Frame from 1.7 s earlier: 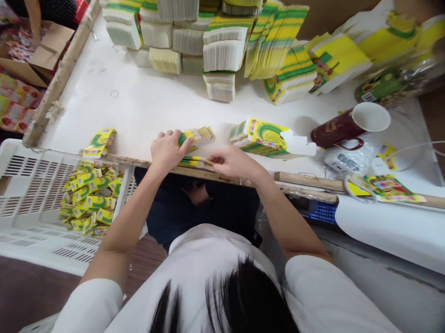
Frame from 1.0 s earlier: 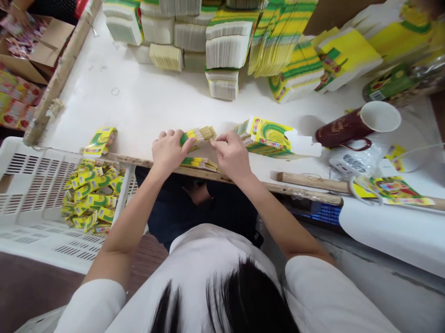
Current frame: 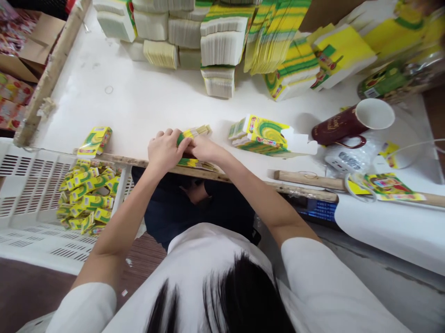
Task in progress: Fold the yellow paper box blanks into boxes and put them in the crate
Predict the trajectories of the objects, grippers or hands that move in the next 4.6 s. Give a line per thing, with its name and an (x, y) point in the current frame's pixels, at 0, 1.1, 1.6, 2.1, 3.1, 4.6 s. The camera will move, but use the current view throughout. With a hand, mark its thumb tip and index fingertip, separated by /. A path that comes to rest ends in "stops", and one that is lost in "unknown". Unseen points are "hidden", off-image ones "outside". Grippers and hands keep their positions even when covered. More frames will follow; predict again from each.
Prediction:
small stack of yellow box blanks: (193, 137) (194, 138) (194, 139) (193, 140) (192, 138) (196, 149)
right hand: (182, 147)/(182, 153) (212, 150)/(204, 145) (214, 141)/(206, 140) (207, 141)/(206, 141) (187, 144)/(193, 153) (208, 138)/(207, 138)

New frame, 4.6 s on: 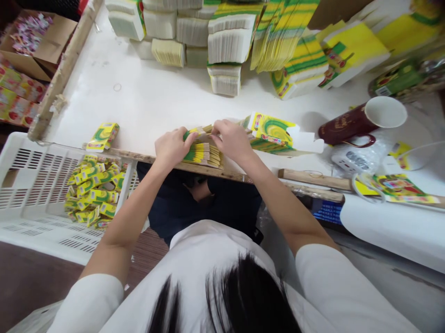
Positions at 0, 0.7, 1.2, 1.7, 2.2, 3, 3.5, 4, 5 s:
right hand: (212, 135)/(211, 135) (206, 131)/(209, 139) (192, 141)/(190, 143) (204, 135)/(203, 137) (218, 138)/(210, 134) (210, 135)/(208, 134) (204, 126)/(205, 128) (190, 138)/(194, 145) (215, 135)/(207, 135)

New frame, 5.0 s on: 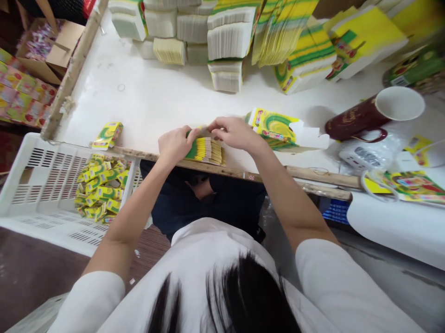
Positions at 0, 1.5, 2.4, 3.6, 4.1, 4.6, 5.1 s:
right hand: (214, 133)/(207, 133) (206, 126)/(201, 119) (214, 123)/(206, 126) (209, 127)/(205, 128) (209, 128)/(207, 129) (208, 126)/(203, 125) (194, 124)/(199, 117)

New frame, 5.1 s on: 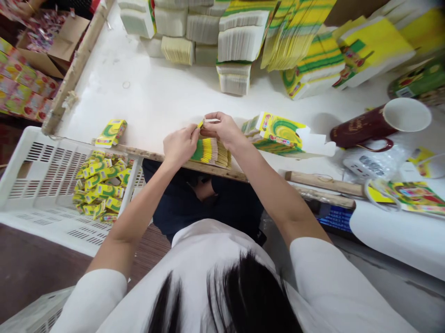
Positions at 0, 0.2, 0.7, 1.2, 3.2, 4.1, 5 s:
small stack of yellow box blanks: (209, 150) (208, 150) (207, 150) (198, 149) hidden hidden hidden
stack of yellow box blanks with white flaps: (282, 133) (282, 133) (282, 133) (282, 133) (213, 137) (173, 143) (155, 142)
left hand: (198, 130)/(197, 135) (198, 130)/(196, 134) (200, 131)/(198, 133) (178, 135)/(184, 131) (194, 122)/(188, 121) (155, 128)/(156, 125) (120, 188)/(127, 168)
right hand: (200, 125)/(206, 118) (202, 125)/(205, 117) (214, 132)/(208, 131) (203, 169)/(219, 132) (233, 126)/(234, 125) (204, 134)/(222, 118) (159, 191)/(149, 184)

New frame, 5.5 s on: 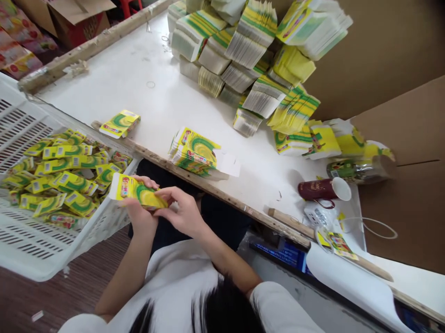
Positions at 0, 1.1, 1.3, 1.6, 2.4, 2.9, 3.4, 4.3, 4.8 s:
yellow paper box: (140, 192) (181, 208) (178, 204) (179, 195) (97, 175) hidden hidden hidden hidden
yellow paper box: hidden hidden hidden hidden hidden (199, 157) (156, 185) (190, 208) (187, 209)
left hand: (122, 198)/(144, 183) (184, 214)/(185, 192) (186, 215)/(183, 191) (182, 204)/(173, 184) (120, 186)/(77, 169) (182, 199)/(172, 173) (133, 195)/(162, 177) (203, 219)/(193, 185) (195, 213)/(187, 186)
right hand: (152, 214)/(156, 196) (182, 194)/(170, 180) (170, 216)/(173, 177) (186, 197)/(190, 169) (207, 175)/(221, 152) (208, 175)/(212, 160) (166, 211)/(173, 195) (195, 196)/(187, 175) (193, 204)/(178, 186)

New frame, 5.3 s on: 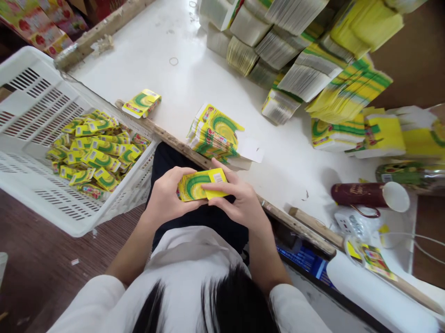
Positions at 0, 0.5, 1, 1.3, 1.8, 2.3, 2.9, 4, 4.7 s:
yellow paper box: hidden (221, 130) (163, 174) (178, 173) (198, 188) (207, 193) (200, 193) (91, 153) hidden
left hand: (207, 200)/(198, 175) (158, 171)/(135, 148) (164, 165)/(179, 164) (175, 191)/(183, 168) (208, 211)/(200, 169) (210, 201)/(210, 172) (209, 204)/(203, 172) (136, 175)/(84, 146) (179, 176)/(174, 161)
right hand: (203, 200)/(199, 188) (230, 145)/(236, 128) (179, 206)/(183, 185) (189, 192)/(192, 178) (215, 192)/(201, 195) (219, 179)/(209, 163) (198, 199)/(192, 169) (218, 160)/(222, 133) (231, 145)/(232, 137)

